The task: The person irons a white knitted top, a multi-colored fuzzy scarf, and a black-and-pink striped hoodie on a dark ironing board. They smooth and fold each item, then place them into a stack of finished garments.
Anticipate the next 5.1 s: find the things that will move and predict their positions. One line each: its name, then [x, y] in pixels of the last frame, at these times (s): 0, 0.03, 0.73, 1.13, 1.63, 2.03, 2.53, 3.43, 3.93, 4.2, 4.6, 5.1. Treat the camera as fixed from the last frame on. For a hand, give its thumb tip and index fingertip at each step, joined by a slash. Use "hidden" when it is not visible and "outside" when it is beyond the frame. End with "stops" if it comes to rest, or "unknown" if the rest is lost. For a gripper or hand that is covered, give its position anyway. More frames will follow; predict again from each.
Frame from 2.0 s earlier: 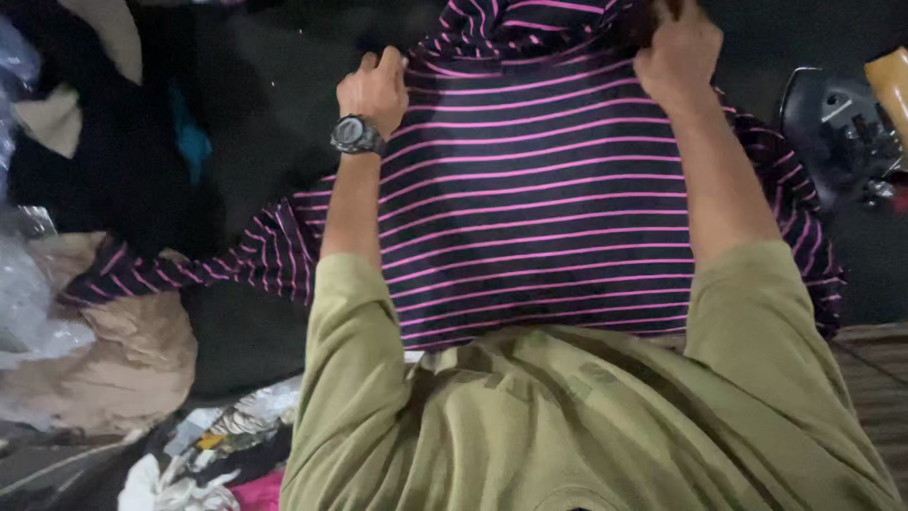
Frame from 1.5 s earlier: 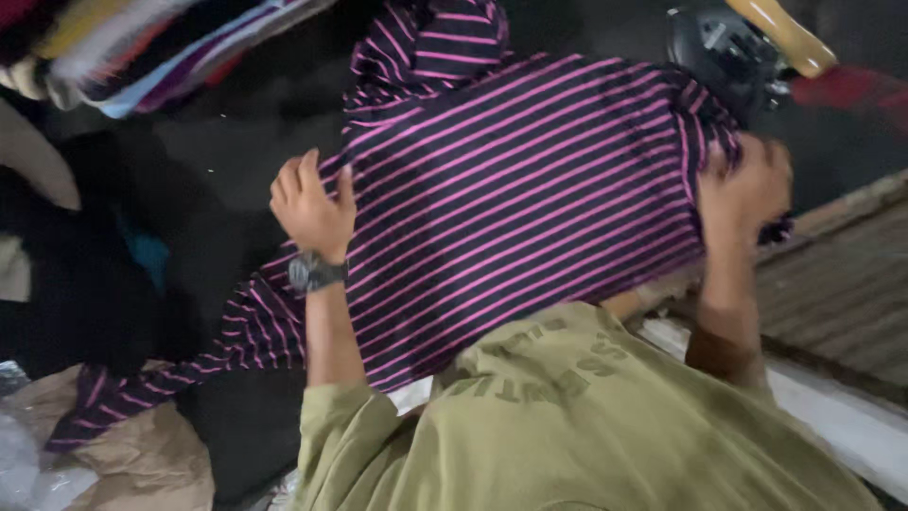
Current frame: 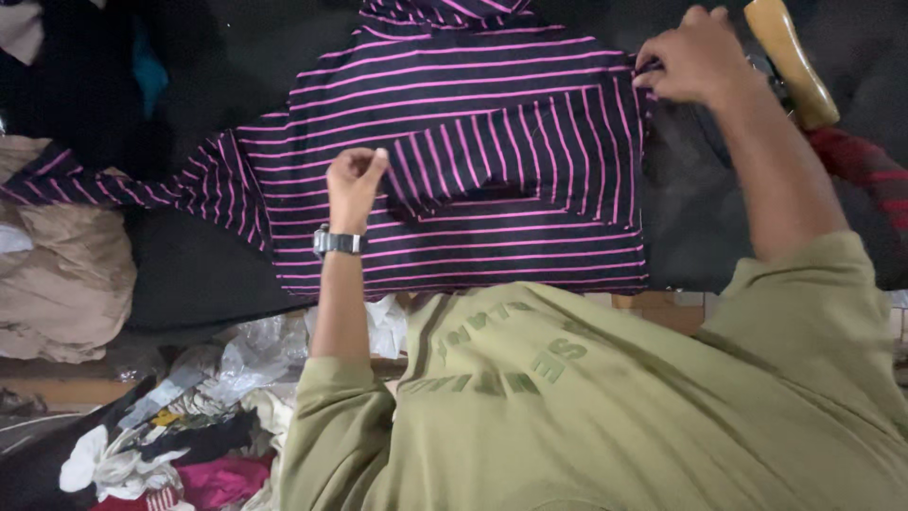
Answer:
black-and-pink striped hoodie: [461, 163] [461, 161] [463, 162] [464, 164] [460, 159] [461, 157] [412, 191] [466, 188] [456, 188] [469, 182] [459, 183] [455, 170]
left hand: [385, 158]/[373, 161] [391, 157]/[378, 155] [389, 160]/[377, 119] [409, 182]/[376, 127] [412, 192]/[373, 124] [188, 173]/[169, 189] [305, 220]/[296, 170] [287, 133]/[284, 123] [283, 124]/[275, 126] [277, 126]/[268, 121] [360, 245]/[358, 175] [359, 248]/[366, 180]
right hand: [633, 86]/[645, 67] [635, 91]/[645, 71] [583, 119]/[587, 95] [545, 184]/[543, 136] [425, 200]/[416, 155] [378, 192]/[374, 146] [458, 166]/[463, 153] [544, 202]/[543, 196] [549, 171]/[549, 173] [526, 189]/[544, 177] [523, 181]/[536, 171] [475, 183]/[487, 136]

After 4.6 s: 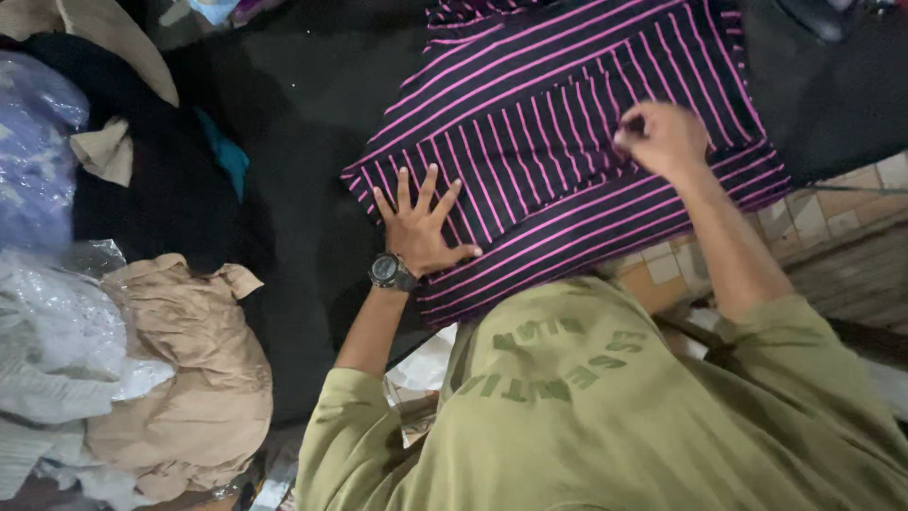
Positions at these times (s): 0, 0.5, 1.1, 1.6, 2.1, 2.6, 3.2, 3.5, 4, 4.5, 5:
left hand: [483, 252]/[457, 185] [486, 254]/[468, 186] [457, 94]/[444, 63] [481, 61]/[505, 41] [493, 45]/[493, 49] [498, 73]/[501, 74] [521, 87]/[532, 82] [518, 79]/[538, 70] outside outside [427, 82]/[425, 65]
right hand: [619, 134]/[628, 119] [576, 151]/[574, 101] [611, 61]/[628, 80] [567, 181]/[587, 168] [580, 161]/[604, 163] [595, 169]/[608, 147] [556, 213]/[553, 205] [604, 185]/[614, 177] [638, 96]/[640, 101] [598, 229]/[603, 223] [653, 63]/[667, 56]

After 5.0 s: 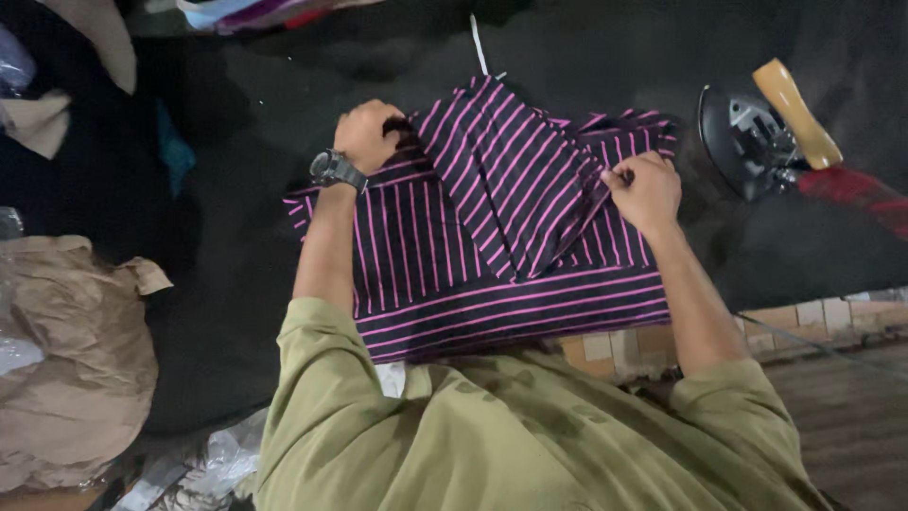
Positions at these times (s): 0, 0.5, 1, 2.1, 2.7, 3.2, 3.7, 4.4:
steam iron with wooden handle: [759, 135] [759, 135] [758, 151] [494, 290] [565, 193] [364, 210] [418, 284] [672, 228]
left hand: [399, 135]/[401, 119] [387, 118]/[390, 107] [395, 128]/[395, 120] [397, 116]/[375, 115] [309, 186]/[294, 194] [292, 172]/[280, 184] [292, 178]/[275, 192] [287, 185]/[271, 195]
right hand: [605, 176]/[617, 173] [528, 234]/[534, 187] [785, 160]/[825, 157] [530, 285]/[512, 273] [579, 182]/[598, 168] [382, 206]/[382, 183] [449, 283]/[430, 268] [683, 218]/[711, 212]

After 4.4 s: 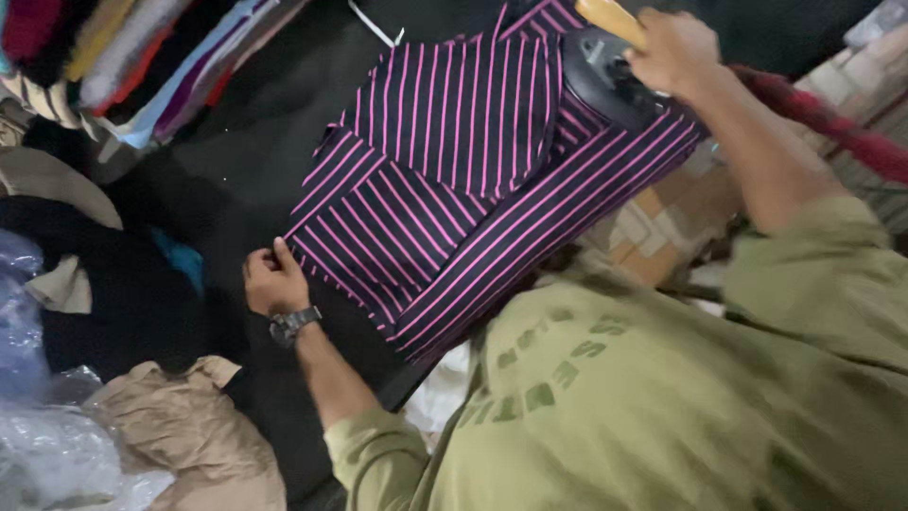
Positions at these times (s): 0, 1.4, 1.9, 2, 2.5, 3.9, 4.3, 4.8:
black-and-pink striped hoodie: [475, 177] [517, 202] [491, 171] [492, 170] [485, 176] [497, 166] [457, 139] [449, 144]
steam iron with wooden handle: [617, 68] hidden outside stops
left hand: [277, 234]/[270, 252] [425, 391]/[417, 389] [344, 294]/[343, 292] [335, 287]/[337, 300] [362, 310]/[363, 326] [273, 390]/[282, 379] [242, 189]/[250, 203] [256, 201]/[257, 215]
right hand: [621, 53]/[643, 31] [695, 176]/[696, 159] [641, 61]/[647, 40] [644, 52]/[654, 40] [649, 81]/[666, 71] outside outside outside

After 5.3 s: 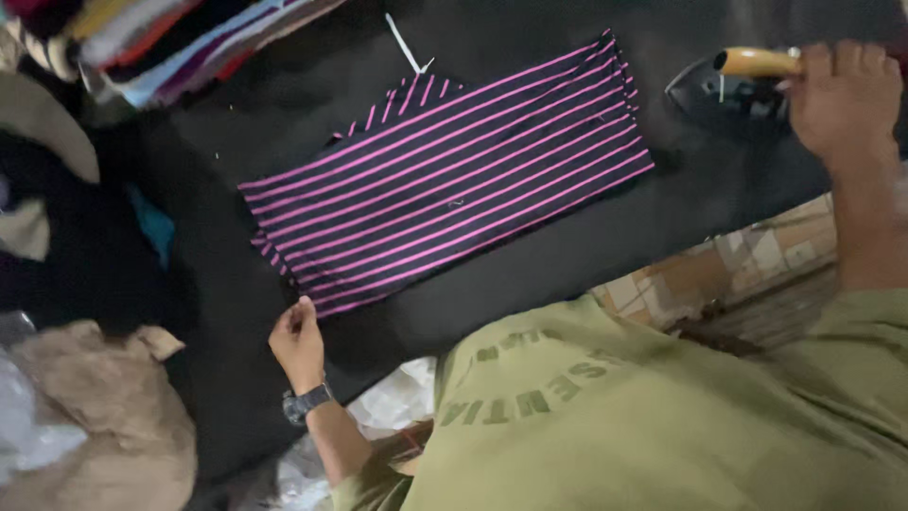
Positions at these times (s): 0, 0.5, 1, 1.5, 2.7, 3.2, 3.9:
steam iron with wooden handle: [745, 92] [620, 58] [564, 70] [595, 169] [244, 205] [327, 302] [470, 231]
left hand: [304, 297]/[304, 302] [312, 295]/[297, 297] [309, 295]/[292, 303] [315, 303]/[283, 293] [330, 290]/[318, 301] [332, 322]/[328, 324] [329, 328]/[323, 334]
right hand: [791, 87]/[817, 69] [633, 69]/[657, 34] [566, 62]/[572, 30] [622, 157]/[610, 135] [260, 204]/[245, 174] [362, 277]/[293, 288] [498, 206]/[456, 194]

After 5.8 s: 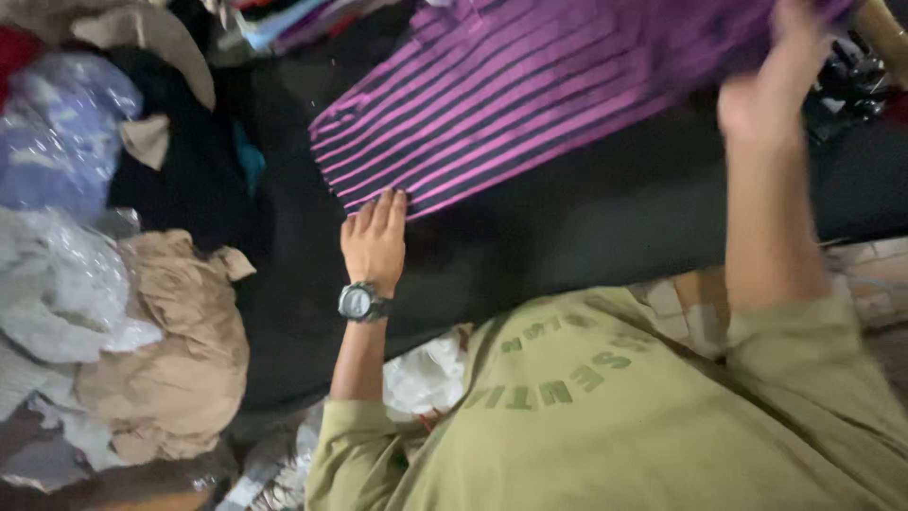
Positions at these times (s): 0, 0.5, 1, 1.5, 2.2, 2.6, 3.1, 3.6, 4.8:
black-and-pink striped hoodie: [539, 92] [532, 156] [537, 149] [529, 154] [563, 161] [558, 166] [561, 167] [556, 161] [530, 180]
steam iron with wooden handle: [851, 71] [851, 71] [851, 71] [851, 71] [851, 71] [851, 71] [851, 71] [851, 71] [656, 65]
left hand: [393, 227]/[399, 195] [418, 284]/[421, 258] [412, 159]/[393, 145] [674, 69]/[666, 60] [693, 76]/[708, 39] [679, 114]/[693, 110] [711, 103]/[720, 100] [639, 62]/[635, 50] [644, 267]/[658, 212]

